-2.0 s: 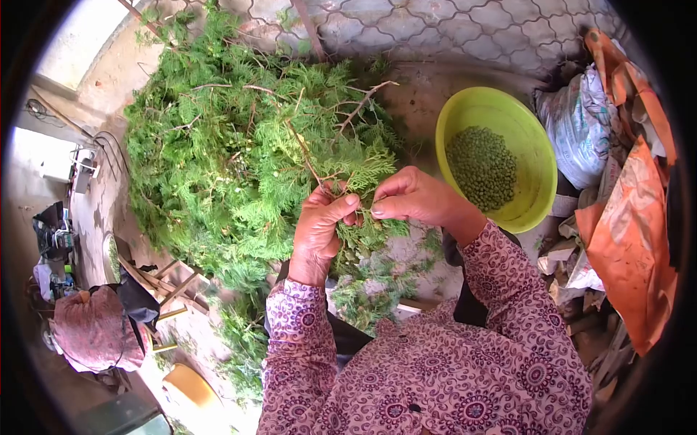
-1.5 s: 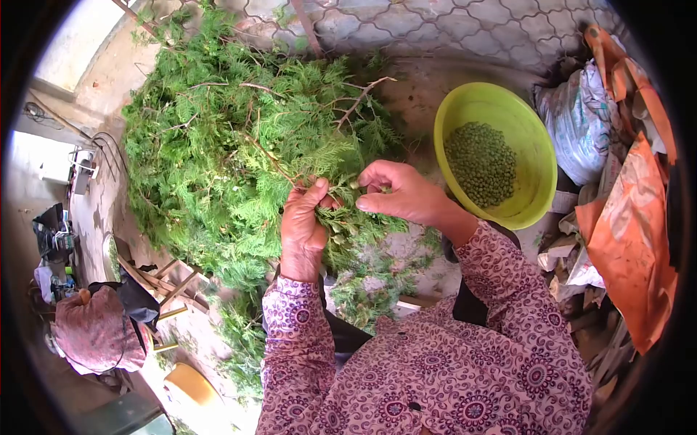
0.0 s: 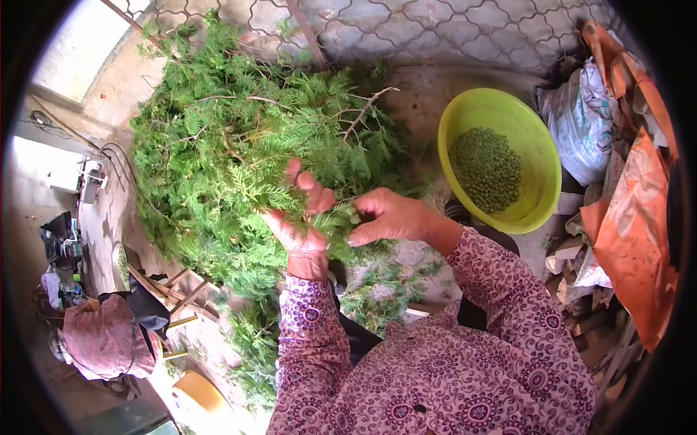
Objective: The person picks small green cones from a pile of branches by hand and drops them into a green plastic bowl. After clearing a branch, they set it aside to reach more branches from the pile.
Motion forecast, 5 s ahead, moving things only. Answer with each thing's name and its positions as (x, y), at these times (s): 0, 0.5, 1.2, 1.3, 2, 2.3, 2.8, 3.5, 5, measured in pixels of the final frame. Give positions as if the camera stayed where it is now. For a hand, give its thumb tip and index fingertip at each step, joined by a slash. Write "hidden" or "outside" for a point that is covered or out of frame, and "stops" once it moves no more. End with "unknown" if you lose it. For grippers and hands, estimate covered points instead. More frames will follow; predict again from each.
green cypress sprig with thin brown stem: (292, 202) (350, 204) (345, 208) (346, 209) (348, 213) (354, 211) (357, 210) (341, 206) (324, 200)
left hand: (257, 209)/(294, 162) (335, 190)/(352, 178) (344, 204)/(341, 203) (346, 205)/(344, 204) (330, 206)/(332, 204) (335, 206)/(337, 202) (342, 205)/(347, 202) (325, 200)/(328, 195) (322, 192)/(329, 192)
right hand: (354, 241)/(352, 234) (383, 206)/(383, 193) (369, 206)/(371, 190) (367, 211)/(370, 198) (393, 172)/(389, 172) (376, 181)/(373, 181) (368, 183)/(369, 187) (373, 209)/(372, 201) (387, 186)/(384, 183)

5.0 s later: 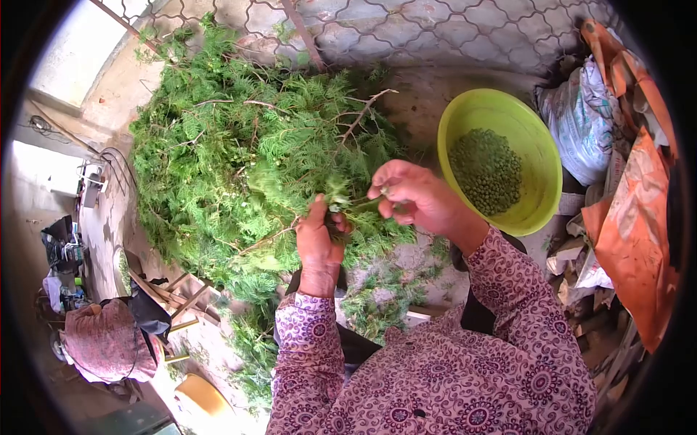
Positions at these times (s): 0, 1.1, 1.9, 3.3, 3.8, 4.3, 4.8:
green cypress sprig with thin brown stem: (321, 207) (322, 210) (336, 206) hidden hidden hidden hidden
left hand: (319, 198)/(326, 199) (335, 194)/(343, 206) (366, 214)/(364, 215) (249, 364)/(234, 362) (296, 375)/(288, 374) (305, 355)/(299, 351) (288, 326)/(281, 323)
right hand: (384, 193)/(381, 190) (364, 219)/(370, 219) (473, 136)/(473, 127) (503, 163)/(506, 156) (522, 172)/(525, 166) (521, 174)/(519, 176) (533, 175)/(531, 180)

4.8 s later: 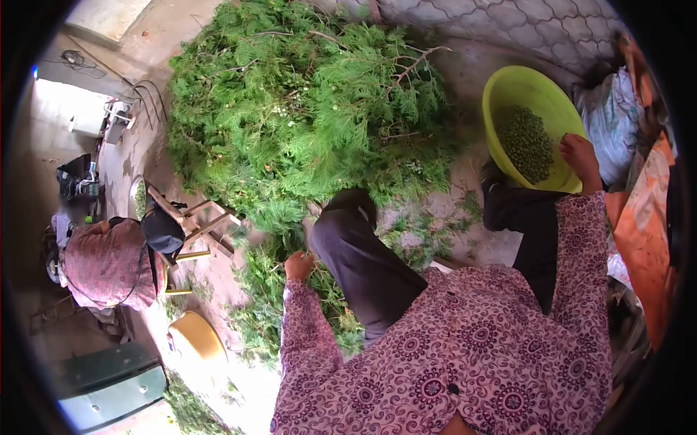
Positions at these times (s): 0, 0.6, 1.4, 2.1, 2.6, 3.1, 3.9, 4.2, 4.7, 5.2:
left hand: (311, 255)/(303, 252) (300, 214)/(279, 207) (325, 293)/(318, 293) (314, 243)/(311, 245) (315, 226)/(315, 226) (327, 217)/(327, 218) (317, 224)/(317, 222) (323, 214)/(322, 214) (329, 212)/(330, 211) (300, 220)/(301, 218)
right hand: (567, 135)/(565, 139) (575, 135)/(571, 140) (572, 131)/(568, 134) (564, 131)/(560, 134) (551, 126)/(550, 132) (547, 124)/(546, 130) (541, 121)/(540, 128) (538, 120)/(538, 128) (532, 118)/(532, 126) (530, 103)/(526, 110)

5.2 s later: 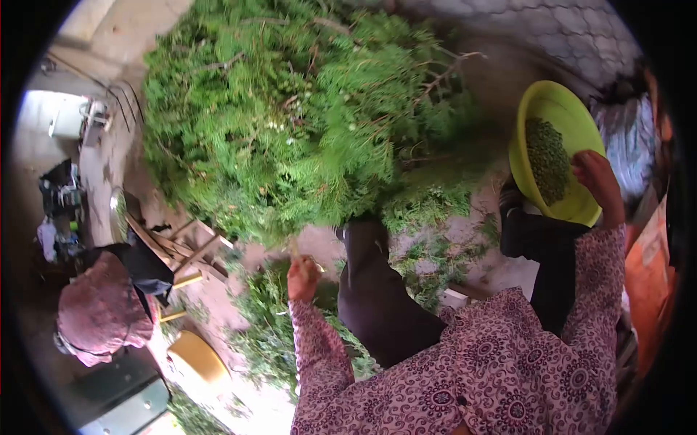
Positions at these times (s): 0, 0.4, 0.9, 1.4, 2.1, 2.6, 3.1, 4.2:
dry brown leaf: hidden (273, 237) (496, 126) (511, 143) (538, 138) (516, 128) (486, 121) hidden
left hand: (308, 260)/(309, 257) (286, 244)/(287, 225) (515, 136)/(510, 124) (519, 155)/(520, 153) (548, 157)/(546, 152) (523, 137)/(518, 155) (538, 143)/(537, 155) (532, 144)/(528, 157)
right hand: (585, 154)/(577, 157) (599, 169)/(587, 172) (534, 149)/(513, 165) (522, 142)/(507, 160) (533, 143)/(513, 156) (587, 137)/(583, 131) (524, 163)/(521, 148) (527, 178)/(514, 172)

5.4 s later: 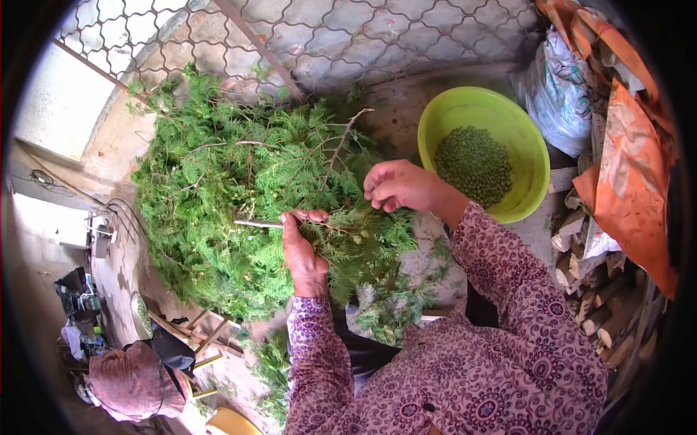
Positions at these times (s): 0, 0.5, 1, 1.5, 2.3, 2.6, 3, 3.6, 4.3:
cypress branch with thick pale stem: (346, 241) (346, 239) (349, 244) (324, 249) (324, 246) (334, 236) (344, 217) (341, 221) (321, 216)
left hand: (281, 214)/(303, 215) (279, 215)/(300, 214) (282, 213)/(302, 222) (255, 220)/(270, 222) (252, 214)/(273, 214) (257, 215)/(292, 193) (306, 243)/(344, 209) (356, 228)/(355, 217) (339, 220)/(336, 211)
right hand: (376, 191)/(370, 188) (355, 233)/(356, 226) (371, 218)/(366, 221) (441, 148)/(444, 128) (349, 245)/(354, 248) (355, 248)/(349, 247) (361, 216)/(347, 211) (361, 223)/(376, 211) (355, 230)/(361, 220)

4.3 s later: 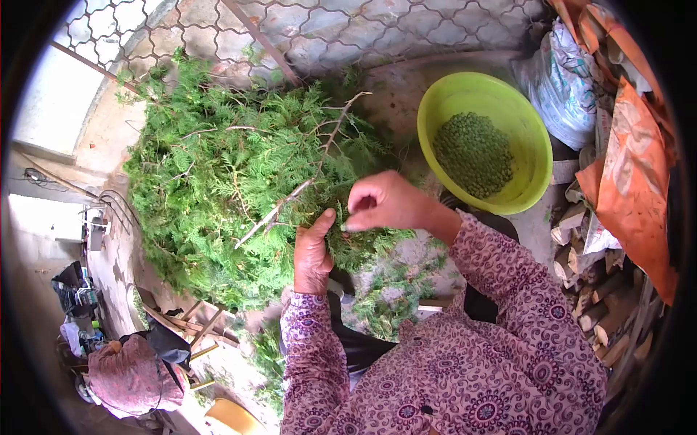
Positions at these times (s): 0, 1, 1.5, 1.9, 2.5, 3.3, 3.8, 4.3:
cypress branch with thick pale stem: (316, 207) (311, 206) (309, 209) (295, 223) (313, 206) (318, 207) (315, 209) (308, 212)
left hand: (335, 211)/(332, 201) (315, 204)/(315, 197) (312, 206)/(320, 203) (277, 210)/(286, 207) (328, 199)/(333, 192) (357, 214)/(352, 199) (321, 211)/(317, 200) (304, 207)/(306, 203)
right hand: (353, 223)/(360, 212) (348, 242)/(353, 224) (348, 245)/(352, 245) (359, 231)/(350, 235) (361, 214)/(354, 212) (357, 203)/(355, 196) (375, 182)/(370, 180) (353, 232)/(359, 223)

